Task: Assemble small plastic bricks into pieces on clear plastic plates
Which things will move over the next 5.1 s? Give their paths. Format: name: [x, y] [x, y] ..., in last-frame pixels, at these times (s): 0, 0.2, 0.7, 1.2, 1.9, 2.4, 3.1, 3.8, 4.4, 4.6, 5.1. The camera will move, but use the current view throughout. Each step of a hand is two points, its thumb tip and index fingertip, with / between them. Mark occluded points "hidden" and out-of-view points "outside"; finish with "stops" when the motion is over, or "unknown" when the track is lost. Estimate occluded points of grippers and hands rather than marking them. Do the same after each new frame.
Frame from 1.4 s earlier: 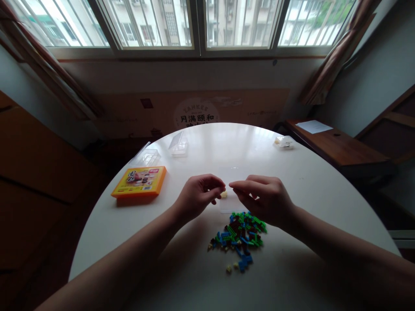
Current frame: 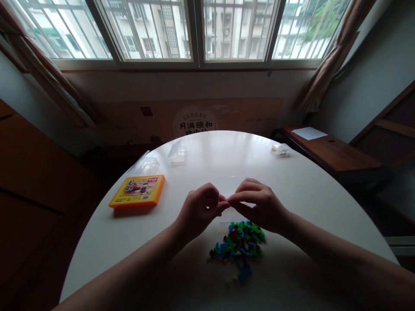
left hand: [230, 206]/[218, 205] [232, 208]/[220, 208] [219, 205]/[210, 207] [220, 212]/[211, 213] [220, 213]/[212, 215] [221, 213]/[211, 215] [221, 213]/[212, 215] [222, 214]/[212, 216] [221, 214]/[212, 216] [221, 213]/[212, 216] [220, 215]/[210, 218]

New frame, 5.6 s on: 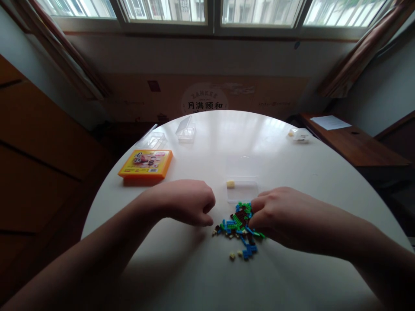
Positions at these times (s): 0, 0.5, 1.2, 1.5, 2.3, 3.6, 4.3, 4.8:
left hand: [208, 223]/[198, 222] [208, 230]/[199, 227] [207, 208]/[206, 212] [206, 209]/[207, 213] [210, 199]/[210, 203] [216, 189]/[227, 192] stops
right hand: [258, 225]/[267, 240] [254, 231]/[261, 246] [259, 228]/[266, 240] [253, 231]/[260, 239] [253, 229]/[258, 237] [247, 186]/[239, 188] stops

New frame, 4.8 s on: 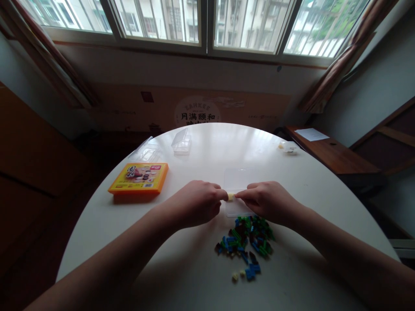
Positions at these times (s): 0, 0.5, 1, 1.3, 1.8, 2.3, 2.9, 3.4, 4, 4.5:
tiny cream brick: hidden hidden hidden [229, 197] [235, 197] [242, 191] hidden hidden hidden hidden
left hand: [216, 203]/[227, 204] [215, 203]/[227, 204] [216, 200]/[228, 200] [227, 198]/[225, 196] [240, 201]/[225, 200] [216, 173]/[207, 189] [213, 171]/[204, 184] [214, 179]/[203, 189] [229, 206]/[220, 206] [228, 208]/[225, 205]
right hand: [244, 200]/[237, 203] [243, 201]/[237, 202] [244, 200]/[234, 199] [249, 194]/[240, 191] [244, 202]/[237, 201] [246, 194]/[245, 194] [248, 197]/[247, 199] [241, 198]/[243, 201] [248, 198]/[253, 204] [250, 198]/[252, 201]

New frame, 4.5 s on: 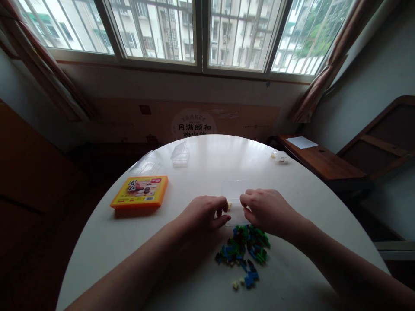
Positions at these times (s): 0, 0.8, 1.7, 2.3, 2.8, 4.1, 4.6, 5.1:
left hand: [227, 218]/[225, 215] [226, 216]/[222, 215] [225, 216]/[220, 213] [226, 216]/[220, 214] [226, 216]/[220, 214] [221, 265]/[235, 274] [227, 285]/[240, 291] [217, 275]/[228, 281]
right hand: [247, 207]/[250, 211] [243, 210]/[243, 211] [245, 208]/[237, 210] [245, 207]/[237, 209] [243, 208]/[237, 211] [267, 266]/[271, 279] [255, 274]/[262, 286] [251, 272]/[260, 284]

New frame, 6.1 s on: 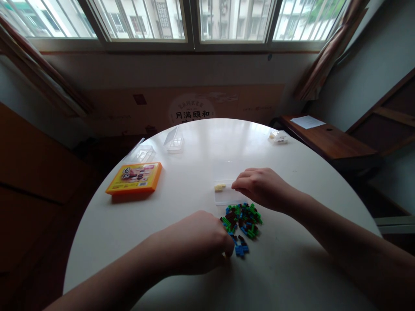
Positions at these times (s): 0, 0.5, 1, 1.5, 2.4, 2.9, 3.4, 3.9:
left hand: [218, 257]/[218, 262] [214, 225]/[215, 232] [208, 208]/[208, 213] [209, 203]/[210, 207] [209, 198]/[212, 199] stops
right hand: [237, 187]/[236, 192] [235, 189]/[234, 197] [235, 187]/[232, 190] [234, 191]/[235, 195] [235, 190]/[225, 191] [233, 192]/[226, 193] stops

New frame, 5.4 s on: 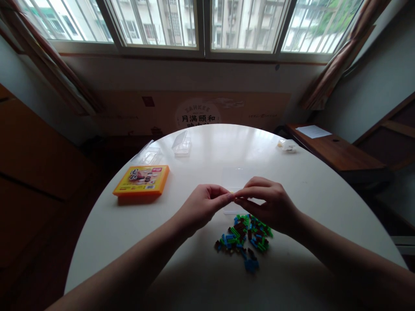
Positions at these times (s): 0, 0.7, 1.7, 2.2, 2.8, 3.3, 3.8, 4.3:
left hand: [237, 195]/[235, 202] [224, 201]/[222, 203] stops
right hand: [238, 202]/[233, 198] [239, 200]/[239, 203] [237, 198]/[237, 202] [238, 199]/[234, 201] [239, 196]/[237, 198] [238, 197]/[236, 199] [237, 196]/[236, 198] [248, 191]/[245, 192]

